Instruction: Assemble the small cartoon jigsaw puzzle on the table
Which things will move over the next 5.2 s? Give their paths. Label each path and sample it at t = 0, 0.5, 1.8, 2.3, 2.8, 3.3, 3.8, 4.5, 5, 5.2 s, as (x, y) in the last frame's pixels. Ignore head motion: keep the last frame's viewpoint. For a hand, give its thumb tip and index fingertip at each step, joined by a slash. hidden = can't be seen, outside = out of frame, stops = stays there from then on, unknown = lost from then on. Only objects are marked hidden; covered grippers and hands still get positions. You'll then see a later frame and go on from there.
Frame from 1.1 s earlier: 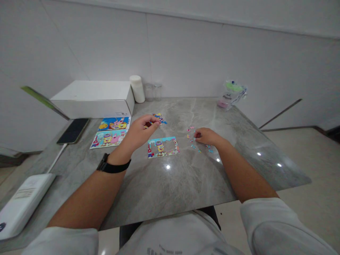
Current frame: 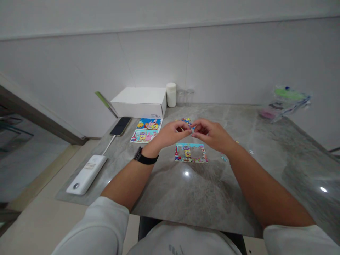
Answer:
light blue puzzle piece: (193, 130) (192, 127) (182, 146) stops
left hand: (192, 131)/(189, 134) (189, 128)/(186, 131) (175, 138)/(174, 139) (174, 145)/(176, 144) (176, 146)/(176, 145) (177, 146)/(176, 144) (176, 147)/(176, 145) (178, 134)/(176, 136) (170, 139)/(169, 139) (170, 139)/(169, 139)
right hand: (190, 135)/(189, 129) (194, 128)/(193, 124) (183, 148)/(181, 147) (181, 149)/(180, 148) (183, 147)/(180, 147) (185, 148)/(180, 149) (185, 148)/(180, 149) (243, 125)/(237, 121) (250, 141)/(246, 139) (257, 143)/(253, 142)

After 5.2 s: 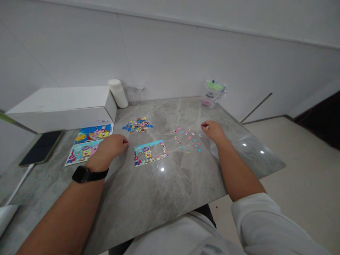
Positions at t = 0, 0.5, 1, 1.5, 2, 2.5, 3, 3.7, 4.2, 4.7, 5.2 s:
turquoise patterned puzzle piece: (181, 148) (181, 148) (181, 148) (181, 148) (181, 148) (180, 148) (172, 144) (140, 131) (141, 135) (137, 135) (138, 141)
left hand: (127, 144)/(126, 145) (127, 145)/(127, 146) (128, 146)/(127, 146) (130, 145)/(127, 146) (129, 144)/(126, 146) (130, 144)/(127, 147) (131, 134)/(131, 133) (138, 132)/(138, 134) (139, 140)/(138, 143) (135, 134)/(133, 137) (129, 134)/(129, 138)
right hand: (203, 128)/(201, 127) (204, 133)/(200, 132) (200, 137)/(200, 136) (200, 136)/(200, 136) (194, 140)/(193, 140) (184, 149)/(181, 149) (172, 146)/(172, 145) (138, 131)/(142, 130) (139, 134)/(141, 131) (136, 137)/(138, 134) (140, 143)/(139, 141)

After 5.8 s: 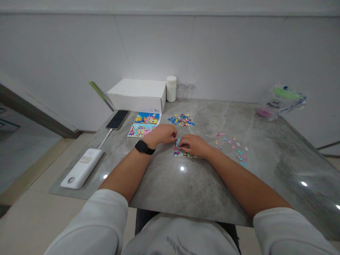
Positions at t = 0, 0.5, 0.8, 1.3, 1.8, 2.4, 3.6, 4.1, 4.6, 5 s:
left hand: (175, 139)/(174, 138) (175, 142)/(175, 142) (175, 142)/(175, 142) (175, 143)/(175, 142) (177, 143)/(176, 142) (177, 143)/(175, 142) (182, 135)/(178, 138) (173, 140)/(172, 140) (177, 143)/(175, 143) (176, 142)/(176, 142)
right hand: (181, 148)/(179, 148) (181, 149)/(179, 148) (180, 149)/(178, 149) (181, 149)/(178, 149) (185, 142)/(183, 142) (182, 150)/(179, 151) (247, 136)/(244, 134) (255, 141)/(251, 139) (234, 142)/(228, 139) (233, 145)/(231, 144)

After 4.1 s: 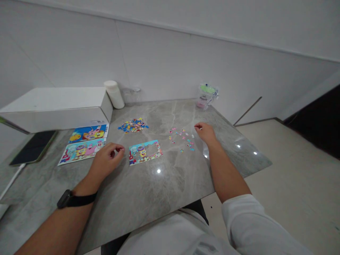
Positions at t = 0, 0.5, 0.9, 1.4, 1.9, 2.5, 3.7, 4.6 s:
yellow and pink puzzle piece: (171, 138) (171, 138) (171, 138) (171, 138) (171, 138) (169, 144) (170, 146) (150, 137)
left hand: (124, 150)/(123, 151) (128, 152)/(128, 152) (127, 151)/(128, 151) (127, 151)/(128, 151) (127, 151)/(128, 150) (127, 152)/(130, 151) (131, 156)/(135, 153) (135, 160)/(139, 157)
right hand: (196, 128)/(194, 128) (184, 134)/(179, 133) (184, 136)/(183, 136) (184, 132)/(182, 132) (171, 139)/(171, 136) (172, 144)/(170, 143) (172, 148)/(170, 145) (151, 138)/(151, 137)

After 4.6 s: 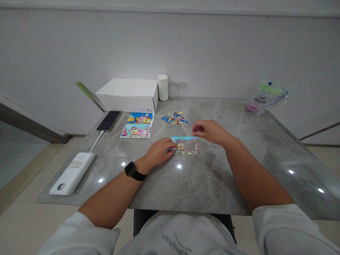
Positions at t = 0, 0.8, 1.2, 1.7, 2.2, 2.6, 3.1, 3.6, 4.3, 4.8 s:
yellow and pink puzzle piece: (194, 132) (184, 143) stops
left hand: (175, 151)/(178, 149) (182, 161)/(186, 150) (183, 161)/(186, 150) (185, 160)/(187, 148) (184, 158)/(185, 149) (179, 151)/(181, 146) (176, 147)/(178, 144) stops
right hand: (194, 134)/(193, 133) (185, 144)/(184, 143) (185, 143)/(184, 143) (185, 143)/(183, 143) (208, 122)/(206, 122) (234, 131)/(232, 131) (240, 137)/(238, 134) (243, 142)/(238, 139) (230, 142)/(226, 140) (220, 144)/(217, 142)

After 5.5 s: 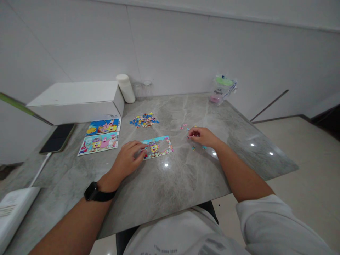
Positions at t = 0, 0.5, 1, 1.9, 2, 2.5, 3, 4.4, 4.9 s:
pink patterned puzzle piece: (189, 138) (188, 141) (182, 140) (143, 144) (144, 144) (143, 145) (143, 145) (145, 147) (145, 149)
left hand: (146, 150)/(149, 148) (146, 150)/(149, 148) (143, 148)/(146, 145) (142, 147)/(142, 150) (143, 147)/(142, 151) (143, 146)/(142, 150) (141, 145)/(142, 148) (142, 147)/(143, 151) (140, 146)/(140, 150)
right hand: (190, 137)/(189, 138) (190, 140)/(188, 141) (183, 140)/(182, 139) (144, 146)/(145, 141) (144, 146)/(146, 142) (144, 148)/(146, 142) (145, 147)/(147, 144) (147, 147)/(146, 146) (149, 148)/(147, 149)

